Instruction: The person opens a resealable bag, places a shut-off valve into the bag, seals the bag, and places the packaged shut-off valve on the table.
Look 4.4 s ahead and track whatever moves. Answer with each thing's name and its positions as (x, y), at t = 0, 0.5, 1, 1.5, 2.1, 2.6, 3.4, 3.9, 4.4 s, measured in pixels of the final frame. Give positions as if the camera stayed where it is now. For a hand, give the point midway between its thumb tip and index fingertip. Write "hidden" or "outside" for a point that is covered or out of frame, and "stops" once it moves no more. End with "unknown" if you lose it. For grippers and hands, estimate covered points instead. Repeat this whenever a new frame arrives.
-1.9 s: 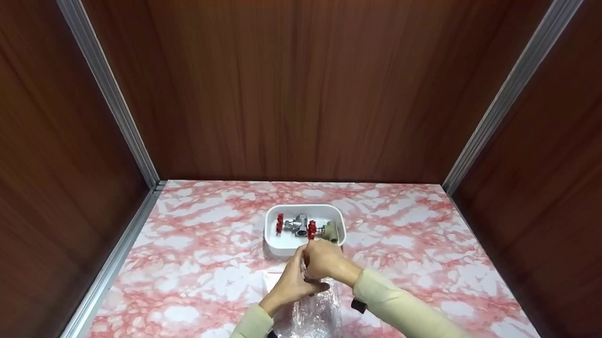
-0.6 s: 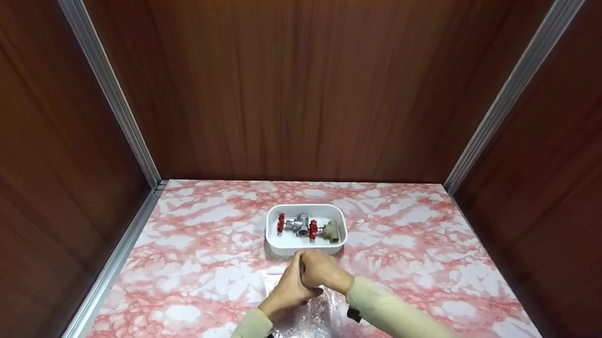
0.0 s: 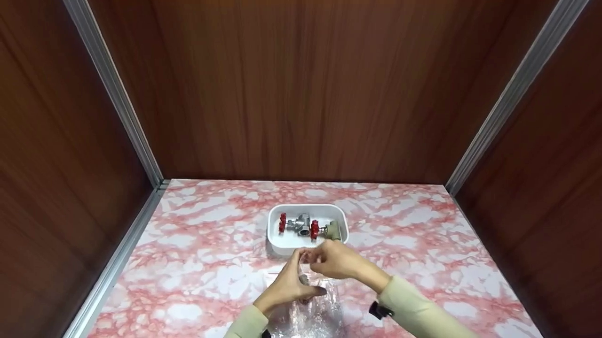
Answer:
small brass valve: (304, 284) (305, 289) (303, 293) (310, 289) (316, 283) stops
clear resealable bag: (308, 284) (308, 281) (308, 283) (312, 280) (318, 272) (321, 270) (317, 272) stops
left hand: (324, 265) (311, 253) (309, 255) (304, 259) (318, 262) (322, 258) (307, 252) stops
right hand: (316, 267) (319, 295) (326, 283) (336, 271) (340, 257) (340, 248) (342, 248) (340, 247) (309, 253)

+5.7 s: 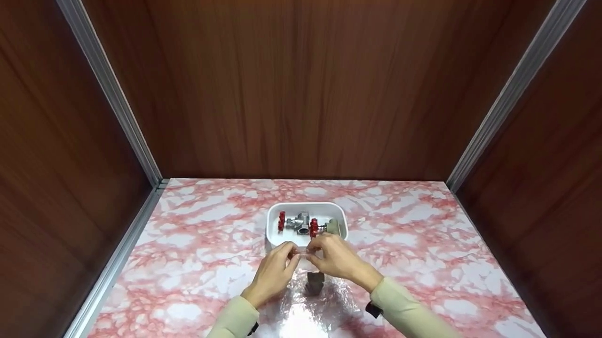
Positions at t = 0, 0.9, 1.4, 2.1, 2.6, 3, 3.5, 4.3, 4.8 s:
left hand: (305, 253) (308, 253) (308, 254) (309, 253) (312, 253) (310, 253) (310, 254) (315, 254) (318, 253)
right hand: (311, 252) (313, 252) (313, 253) (318, 253) (321, 254) (326, 253) (327, 253) (322, 254) (321, 255)

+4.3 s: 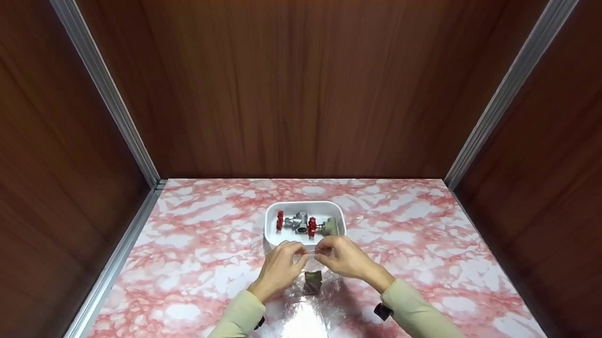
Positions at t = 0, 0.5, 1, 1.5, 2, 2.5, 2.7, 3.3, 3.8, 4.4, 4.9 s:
small brass valve: (313, 282) (312, 281) (313, 281) (313, 282) (313, 281) (312, 281) (313, 282) (314, 282) (314, 283) (319, 278) (330, 270)
clear resealable bag: (312, 272) (312, 273) (313, 272) (314, 272) (314, 271) (313, 271) (312, 272) (312, 272) (313, 274) (317, 268) (327, 260)
right hand: (320, 253) (319, 253) (330, 253) (330, 251) (334, 251) (331, 250) (324, 251) (319, 255) (320, 258) (325, 254) (338, 247)

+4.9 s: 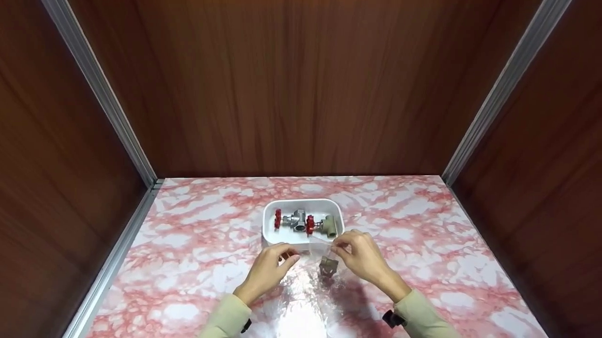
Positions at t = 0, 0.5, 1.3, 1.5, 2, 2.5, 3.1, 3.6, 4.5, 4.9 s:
small brass valve: (328, 268) (344, 260) (366, 247) (371, 244) (381, 242) stops
clear resealable bag: (325, 258) (343, 250) (365, 237) (370, 233) (383, 231) (387, 232) stops
right hand: (336, 244) (353, 238) (377, 225) (383, 222) (393, 218) (396, 219) (397, 218) (372, 226) (346, 273) (347, 275)

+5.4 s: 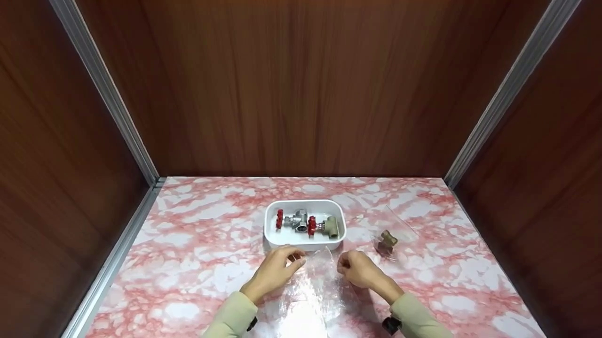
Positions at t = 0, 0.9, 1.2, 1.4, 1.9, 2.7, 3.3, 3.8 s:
clear resealable bag: (323, 281) (328, 270) (329, 269) (328, 270) (320, 268) (314, 270) (318, 273) (317, 275)
left hand: (311, 254) (312, 253) (314, 256) (314, 254) (319, 250) (325, 250) (326, 255) (326, 259)
right hand: (345, 268) (342, 254) (342, 251) (340, 251) (332, 247) (321, 257) (327, 259) (325, 261)

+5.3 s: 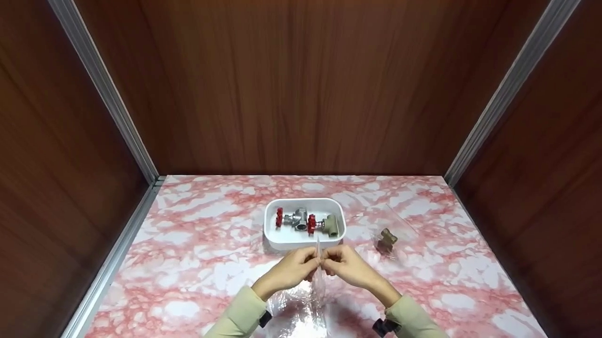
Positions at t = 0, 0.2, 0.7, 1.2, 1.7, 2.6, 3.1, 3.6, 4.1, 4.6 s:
left hand: (325, 260) (325, 260) (322, 260) (323, 257) (321, 258) (317, 260) (311, 260) (313, 259) (332, 271) (331, 267)
right hand: (326, 263) (325, 262) (323, 263) (323, 259) (326, 259) (330, 258) (334, 258) (337, 256) (335, 256) (332, 265)

